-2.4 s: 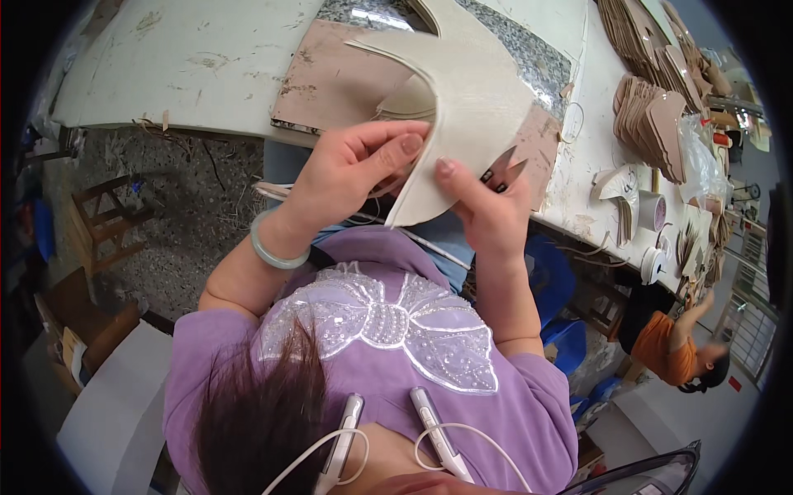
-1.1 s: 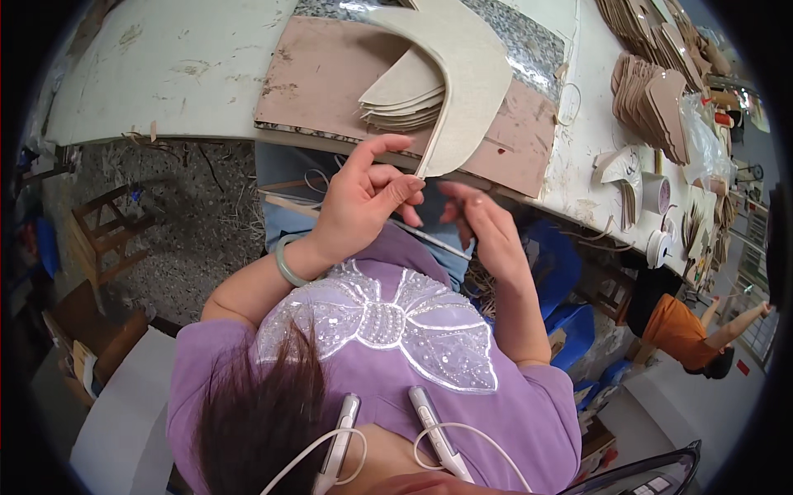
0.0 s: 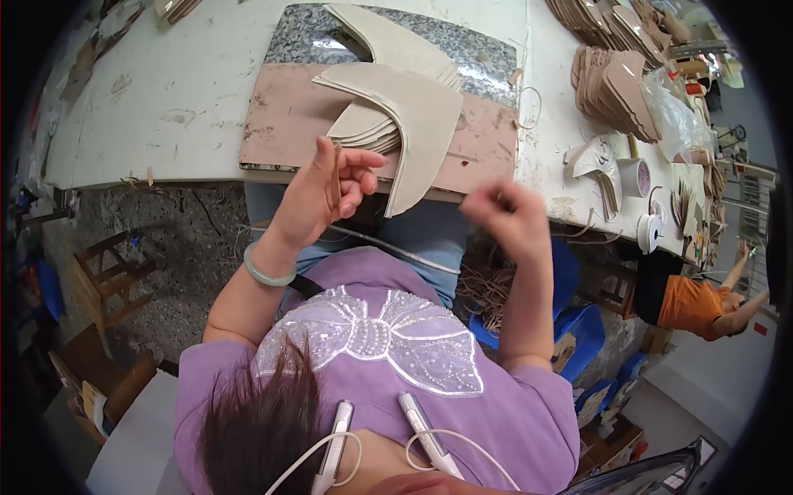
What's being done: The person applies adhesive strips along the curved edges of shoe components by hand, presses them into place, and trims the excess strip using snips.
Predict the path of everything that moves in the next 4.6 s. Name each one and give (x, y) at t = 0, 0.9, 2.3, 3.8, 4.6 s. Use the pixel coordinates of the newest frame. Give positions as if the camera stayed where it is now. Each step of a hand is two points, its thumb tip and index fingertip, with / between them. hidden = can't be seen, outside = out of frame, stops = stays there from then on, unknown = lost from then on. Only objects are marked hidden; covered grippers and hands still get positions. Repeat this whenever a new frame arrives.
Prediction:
black thread snips: (498, 200) outside outside (372, 47) (373, 70)
curved beige shoe piece: (421, 111) outside outside hidden hidden
curved beige shoe piece: (406, 49) (406, 49) (414, 57) (365, 191) (362, 196)
long tan adhesive strip: (353, 233) (350, 238) (258, 152) (307, 154) (312, 128)
left hand: (311, 133)/(381, 162) (246, 160)/(294, 126) (233, 99)/(242, 82) (296, 94)/(306, 62) (306, 118)/(314, 79)
right hand: (463, 211)/(472, 195) outside (366, 14)/outside (329, 61)/(323, 73) (331, 80)/(328, 98)

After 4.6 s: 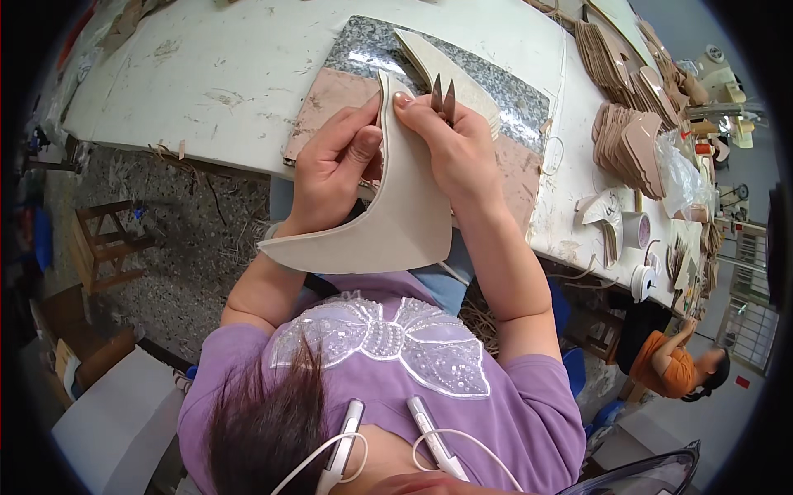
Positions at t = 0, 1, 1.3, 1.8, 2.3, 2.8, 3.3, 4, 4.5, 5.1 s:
black thread snips: (444, 104) (453, 114) (450, 116) (448, 120) (439, 124) (493, 190) (506, 195) (499, 191) stops
curved beige shoe piece: (406, 213) (413, 215) (412, 215) (417, 215) (420, 217) (417, 152) (458, 154) stops
long tan adhesive strip: (378, 142) (389, 161) (388, 171) (387, 189) (386, 200) (420, 240) (414, 177) (408, 193) (406, 201) (403, 218)
left hand: (377, 132)/(386, 97) (384, 153)/(397, 138) (383, 166)/(399, 153) (375, 185)/(392, 178) (381, 197)/(386, 199) (368, 136)/(384, 153) (401, 176)/(413, 155) (403, 193)/(412, 165) (403, 190)/(413, 173) (395, 208)/(415, 192)
right hand: (406, 103)/(398, 118) (419, 105)/(414, 127) (417, 105)/(416, 130) (418, 107)/(417, 128) (410, 113)/(416, 128) (456, 181)/(442, 161) (467, 173)/(469, 153) (459, 168)/(460, 155) stops

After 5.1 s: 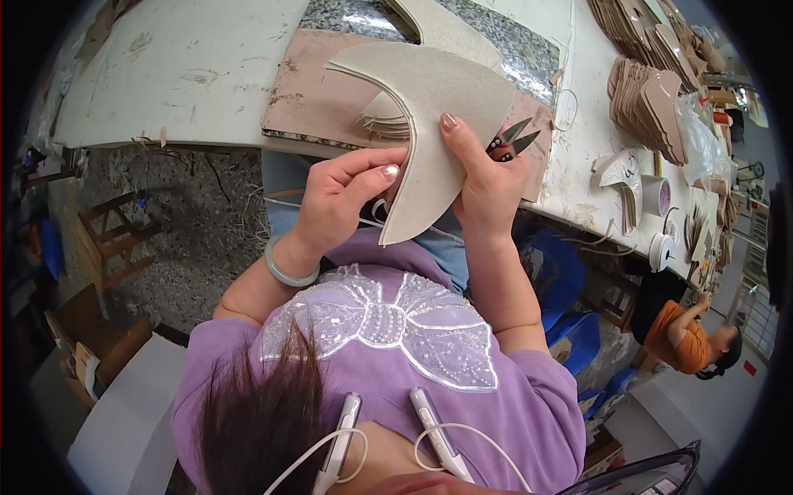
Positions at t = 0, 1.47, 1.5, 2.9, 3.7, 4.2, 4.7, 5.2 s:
black thread snips: (508, 142) (519, 175) (519, 176) (602, 173) (316, 178) (328, 120) (332, 162) hidden
curved beige shoe piece: (452, 99) (504, 104) (506, 104) (561, 117) (478, 32) stops
long tan adhesive strip: (394, 183) (426, 201) (426, 201) (352, 133) (267, 168) (289, 167) (264, 167) (276, 174)
short tan adhesive strip: hidden hidden hidden hidden (285, 73) (319, 108) (291, 98) (301, 98)
left hand: (384, 173)/(406, 153) (425, 230)/(440, 210) (427, 231)/(441, 211) (323, 151)/(337, 139) (255, 155)/(271, 143) (279, 177)/(288, 168) (256, 179)/(267, 168) (271, 183)/(280, 173)
right hand: (455, 122)/(455, 111) (486, 164)/(477, 154) (486, 163)/(479, 152) (592, 174)/(573, 164) (322, 179)/(314, 167) (291, 136)/(294, 142) (327, 148)/(317, 166) (284, 158)/(290, 167)

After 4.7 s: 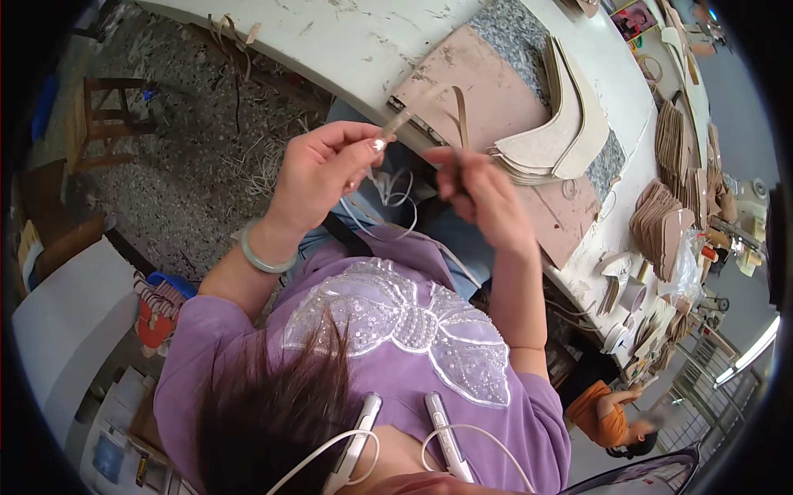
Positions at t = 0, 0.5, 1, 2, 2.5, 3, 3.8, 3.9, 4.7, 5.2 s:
black thread snips: (456, 171) hidden hidden (506, 35) outside (333, 31) (456, 119) (530, 122) (503, 172) (580, 59)
curved beige shoe piece: (592, 124) (592, 124) (592, 124) (592, 124) (592, 124) (592, 124) (592, 124) (592, 124) (592, 124) (577, 131)
long tan adhesive strip: (384, 136) (400, 152) (398, 177) (390, 162) (310, 187) (283, 171) (397, 149) (405, 134) (434, 185) (496, 72)
short tan adhesive strip: (446, 88) (459, 97) (461, 98) (452, 80) (288, 66) stops
left hand: (372, 143)/(384, 138) (392, 159)/(400, 153) (397, 161)/(401, 136) (397, 117)/(413, 89) (268, 146)/(286, 143) (261, 142)/(261, 125) (390, 144)/(391, 133) (347, 136)/(349, 125) (414, 182)/(449, 157) (507, 77)/(515, 73)
right hand: (467, 159)/(431, 163) (428, 146)/(413, 152) (430, 146)/(417, 149) (457, 31)/(473, 18) (290, 23)/(307, 10) (302, 39)/(332, 7) (417, 124)/(415, 117) (492, 107)/(491, 96) (463, 197)/(484, 147) (561, 62)/(571, 49)

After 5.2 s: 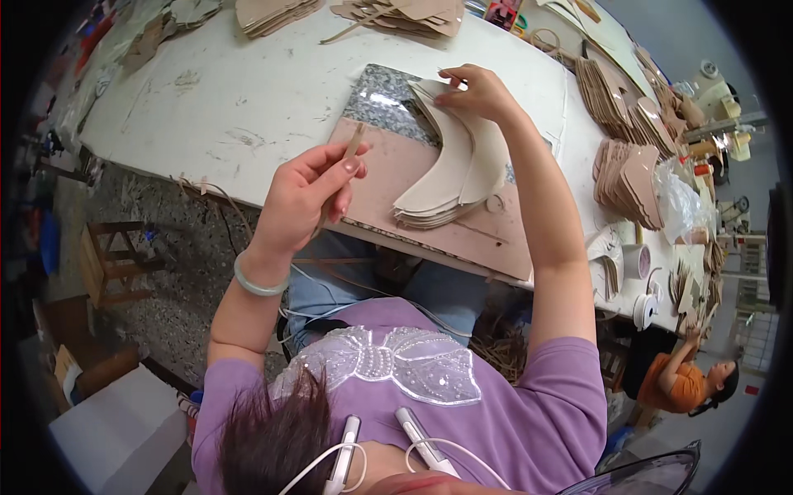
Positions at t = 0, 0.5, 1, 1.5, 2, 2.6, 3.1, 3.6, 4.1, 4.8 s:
black thread snips: (456, 84) (444, 95) (433, 110) (440, 119) (451, 131) (451, 159) (444, 158) (454, 161) (466, 171) (466, 175)
curved beige shoe piece: (488, 148) (462, 225) (415, 231) (423, 238) (427, 258) (411, 262) (410, 270) (413, 268) (421, 264) (423, 264)
long tan adhesive strip: (347, 158) (364, 121) (363, 121) (380, 133) (372, 148) (377, 151) (383, 168) (392, 185) (401, 209) (401, 229)
left hand: (352, 160)/(367, 148) (373, 122)/(378, 103) (366, 134)/(367, 104) (381, 155)/(384, 116) (365, 179)/(371, 144) (374, 166)/(378, 145) (380, 176)/(386, 147) (374, 191)/(397, 159) (389, 202)/(407, 185) (395, 224)/(408, 214)
right hand: (439, 98)/(446, 80) (410, 109)/(412, 113) (398, 120)/(392, 124) (405, 129)/(397, 131) (415, 134)/(408, 143) (418, 153)/(414, 164) (408, 157)/(406, 171) (423, 154)/(414, 164) (431, 175)/(429, 170) (431, 174)/(431, 173)

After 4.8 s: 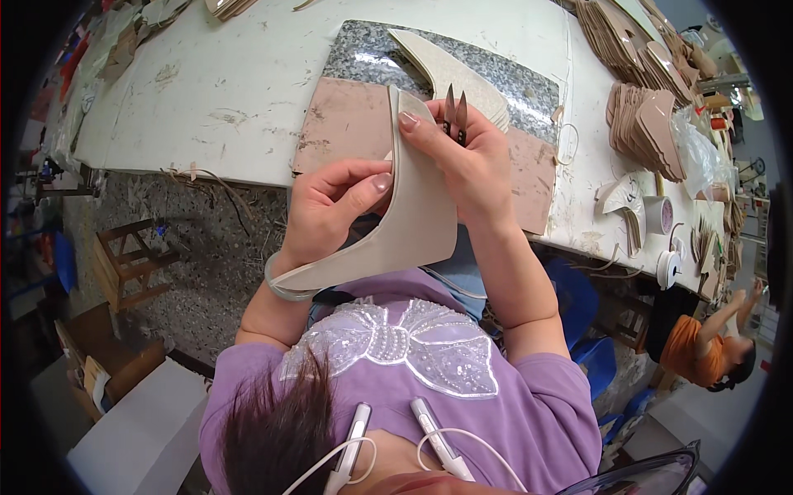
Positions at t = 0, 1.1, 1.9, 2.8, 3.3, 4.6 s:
black thread snips: (455, 118) (460, 187) (478, 171) (455, 192) (466, 185) (510, 185)
curved beige shoe piece: (419, 223) (400, 138) (421, 132) (432, 122) (440, 127) (501, 113)
long tan adhesive strip: (387, 186) (351, 152) (368, 203) (381, 180) (381, 211) (423, 267)
left hand: (379, 181)/(394, 168) (341, 122)/(358, 116) (363, 157)/(379, 151) (371, 154)/(386, 148) (381, 186)/(397, 173) (420, 206)/(429, 181)
right hand: (412, 120)/(415, 119) (423, 180)/(422, 165) (434, 154)/(446, 177) (415, 189)/(416, 170) (425, 180)/(426, 163) (492, 180)/(494, 170)

